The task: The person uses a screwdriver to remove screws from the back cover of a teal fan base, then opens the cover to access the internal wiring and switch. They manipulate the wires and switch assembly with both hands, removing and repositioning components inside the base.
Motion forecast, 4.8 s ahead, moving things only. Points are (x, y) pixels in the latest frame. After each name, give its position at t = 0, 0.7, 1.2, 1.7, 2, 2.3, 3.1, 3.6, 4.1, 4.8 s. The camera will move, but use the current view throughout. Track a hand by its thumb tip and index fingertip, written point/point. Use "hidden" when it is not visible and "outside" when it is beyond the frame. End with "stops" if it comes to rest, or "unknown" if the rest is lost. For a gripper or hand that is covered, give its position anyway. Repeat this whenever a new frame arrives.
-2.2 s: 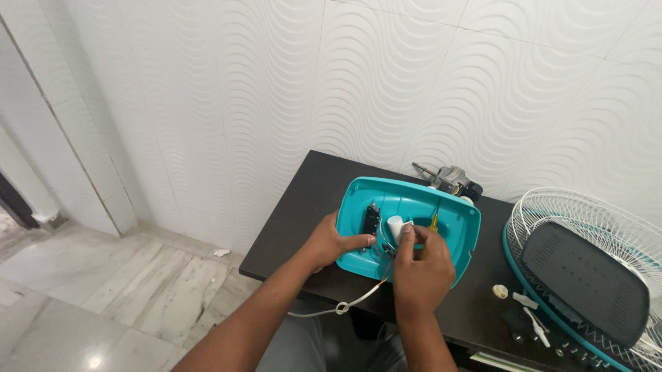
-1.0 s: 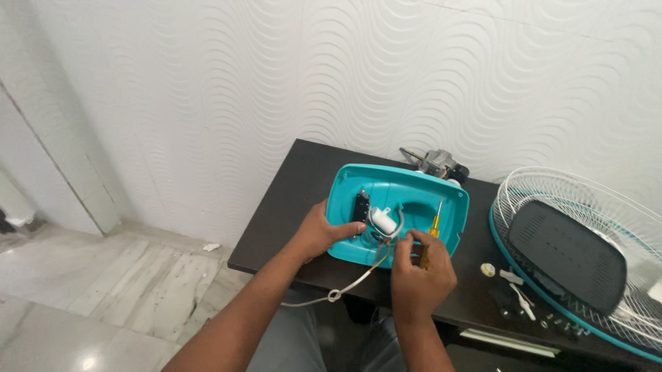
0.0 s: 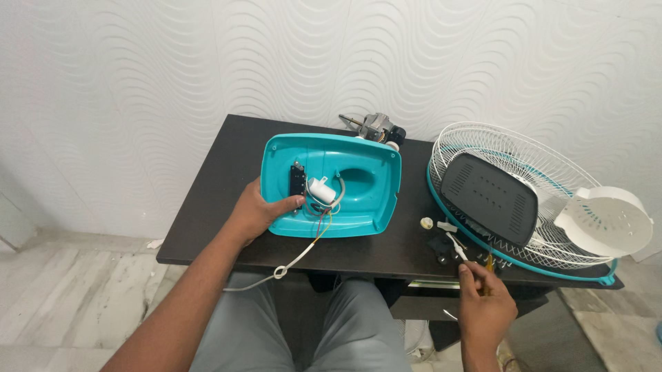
yellow-handled screwdriver: (489, 269) (488, 270) (337, 255) (316, 238) (316, 237) (314, 240) (311, 238) (312, 245) (310, 245) (306, 247)
teal fan base: (330, 186) (330, 187) (340, 188) (342, 187) stops
small metal screw: (463, 262) (460, 266) (442, 263) stops
right hand: (464, 267)/(469, 262) (461, 279)/(467, 272) (338, 267)/(345, 253) (311, 244)/(318, 229) (312, 245)/(319, 230) (309, 246)/(315, 230) (313, 244)/(309, 231) (310, 255)/(307, 234) (308, 252)/(307, 235) (301, 263)/(305, 240)

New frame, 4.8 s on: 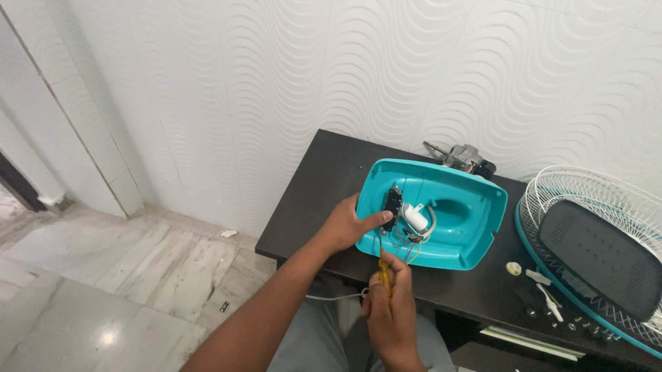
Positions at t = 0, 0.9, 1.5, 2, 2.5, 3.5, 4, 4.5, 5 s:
yellow-handled screwdriver: (383, 265) (387, 263) (388, 259) (387, 254) (393, 255) (395, 259) stops
right hand: (378, 279)/(382, 257) (386, 275)/(386, 258) (399, 264)/(381, 270) (390, 260)/(375, 270) (393, 259)/(401, 266) (389, 264)/(398, 261) stops

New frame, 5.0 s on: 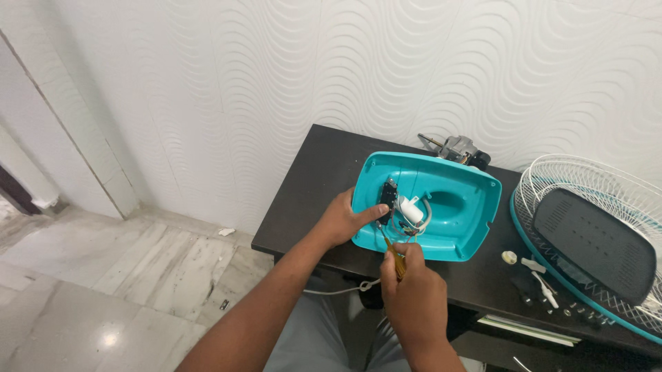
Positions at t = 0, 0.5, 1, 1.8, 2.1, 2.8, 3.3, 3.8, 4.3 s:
yellow-handled screwdriver: (393, 251) (388, 254) (394, 252) (396, 247) (393, 246) (398, 253) (404, 265) (396, 254) (395, 257)
right hand: (388, 255)/(398, 251) (379, 263)/(392, 246) (387, 265)/(396, 241) (390, 247)/(399, 244) (385, 246)/(394, 240) (392, 266)/(398, 243) (403, 281)/(411, 257) (392, 261)/(398, 243) (387, 260)/(398, 241)

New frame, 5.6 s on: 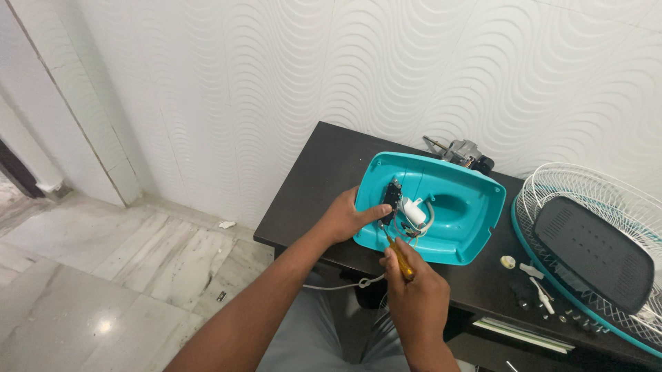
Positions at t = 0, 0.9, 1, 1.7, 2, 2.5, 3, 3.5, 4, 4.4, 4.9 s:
right hand: (388, 254)/(398, 238) (393, 248)/(399, 245) (394, 246)/(399, 242) (393, 243)/(408, 252) (385, 249)/(393, 248) (384, 249)/(393, 248) (382, 255)/(392, 250) (383, 256)/(389, 250) (381, 251)/(388, 244) (388, 249)/(397, 257) (386, 248)/(396, 251)

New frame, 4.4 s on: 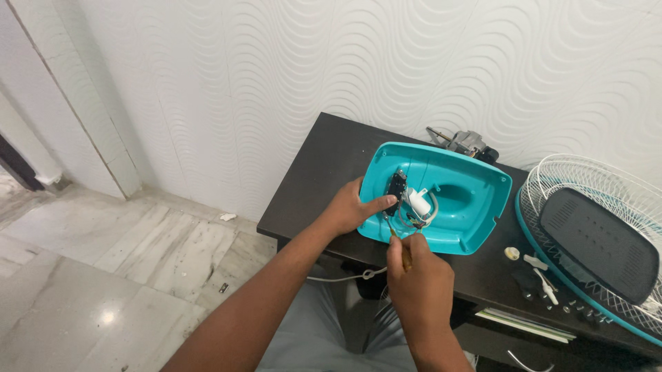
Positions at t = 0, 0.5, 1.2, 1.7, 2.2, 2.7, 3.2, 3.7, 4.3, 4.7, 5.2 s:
yellow-handled screwdriver: (399, 245) (399, 243) (392, 245) (395, 243) (394, 245) (396, 245) (391, 247) (393, 245) (395, 243) (396, 242) (450, 234)
left hand: (394, 201)/(382, 194) (393, 200)/(382, 193) (394, 200)/(381, 194) (394, 199)/(382, 193) (394, 199)/(383, 194) (395, 200)/(383, 193) (395, 200)/(385, 193) (393, 201)/(380, 186) (376, 223)/(389, 216) (385, 221)/(389, 217) (389, 221)/(389, 215)
right hand: (392, 240)/(401, 248) (390, 240)/(400, 242) (385, 245)/(391, 239) (386, 244)/(393, 238) (385, 245)/(392, 238) (387, 243)/(397, 244) (378, 248)/(386, 232) (386, 250)/(392, 238) (387, 248)/(399, 230) (389, 246)/(396, 231) (431, 247)/(448, 234)

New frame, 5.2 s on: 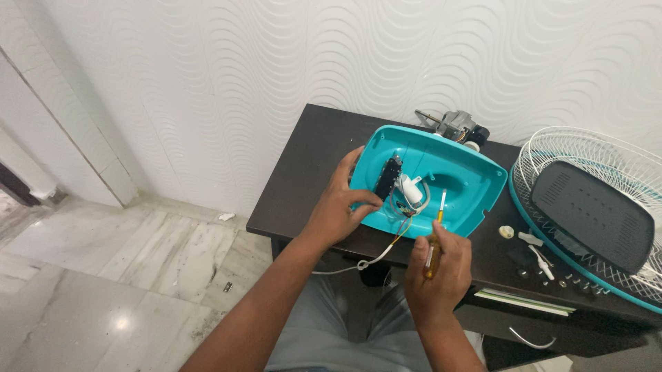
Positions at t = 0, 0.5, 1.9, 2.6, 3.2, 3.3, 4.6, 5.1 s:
yellow-handled screwdriver: (439, 222) (440, 227) (468, 268) (495, 286) (610, 299) (609, 291) (526, 294) (426, 234)
teal fan base: (426, 183) (424, 181) (421, 174) (421, 174) (421, 174) (421, 174) (418, 194) (432, 204)
small metal screw: hidden hidden hidden (457, 292) (559, 288) (560, 282) hidden hidden
left hand: (378, 212)/(377, 207) (373, 206)/(370, 201) (402, 231)/(388, 219) (461, 284)/(448, 296) (394, 212)/(387, 219) (351, 184)/(346, 188) (376, 151)/(359, 135) (393, 184)/(382, 176)
right hand: (420, 236)/(436, 222) (421, 233)/(422, 225) (426, 270)/(441, 248) (457, 299)/(459, 290) (556, 294)/(563, 294) (559, 291)/(566, 290) (495, 302)/(492, 282) (432, 253)/(437, 230)

